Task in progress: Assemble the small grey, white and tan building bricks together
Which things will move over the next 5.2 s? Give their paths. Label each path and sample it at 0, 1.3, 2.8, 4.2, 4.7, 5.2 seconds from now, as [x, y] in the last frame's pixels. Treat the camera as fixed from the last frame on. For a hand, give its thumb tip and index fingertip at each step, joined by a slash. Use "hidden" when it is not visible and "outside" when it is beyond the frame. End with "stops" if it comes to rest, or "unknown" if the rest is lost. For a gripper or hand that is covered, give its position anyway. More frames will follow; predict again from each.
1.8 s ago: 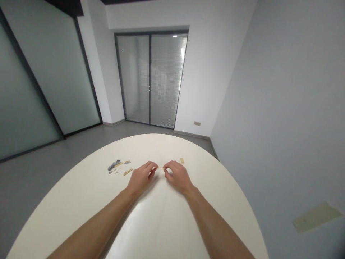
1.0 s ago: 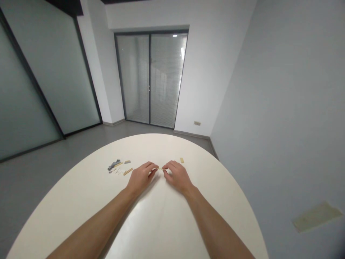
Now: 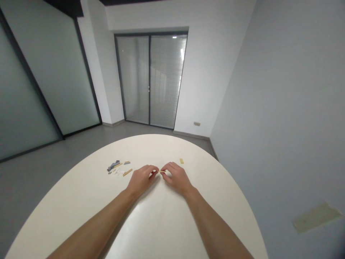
left hand: [154, 172]/[158, 172] [160, 176]/[163, 177] [156, 171]/[158, 171] stops

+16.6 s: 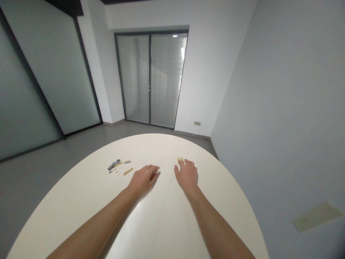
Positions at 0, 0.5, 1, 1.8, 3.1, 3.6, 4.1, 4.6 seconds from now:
small white building brick: hidden hidden hidden hidden hidden [150, 165] [159, 171] [158, 172]
left hand: [157, 173]/[159, 170] [157, 173]/[159, 171] [157, 173]/[159, 172] [146, 168]/[141, 163] [146, 169]/[147, 161] [147, 169]/[152, 164] [155, 174]/[161, 171] [155, 174]/[161, 170]
right hand: [177, 166]/[179, 162] [177, 166]/[179, 161] [177, 166]/[178, 158] [170, 169]/[168, 167] [170, 170]/[168, 168] [170, 170]/[168, 168] [163, 174]/[161, 171] [163, 176]/[161, 175]

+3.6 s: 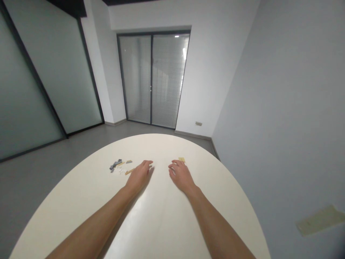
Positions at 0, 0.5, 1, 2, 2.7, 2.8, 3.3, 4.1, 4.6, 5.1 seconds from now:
small white building brick: [151, 165] [160, 171] [159, 171] [161, 169] stops
left hand: [148, 169]/[153, 164] [156, 174]/[162, 170] [156, 174]/[162, 170] [157, 171]/[158, 168] stops
right hand: [171, 170]/[169, 168] [164, 174]/[162, 171] [164, 175]/[162, 174] [164, 172]/[163, 169] [164, 171]/[163, 168] stops

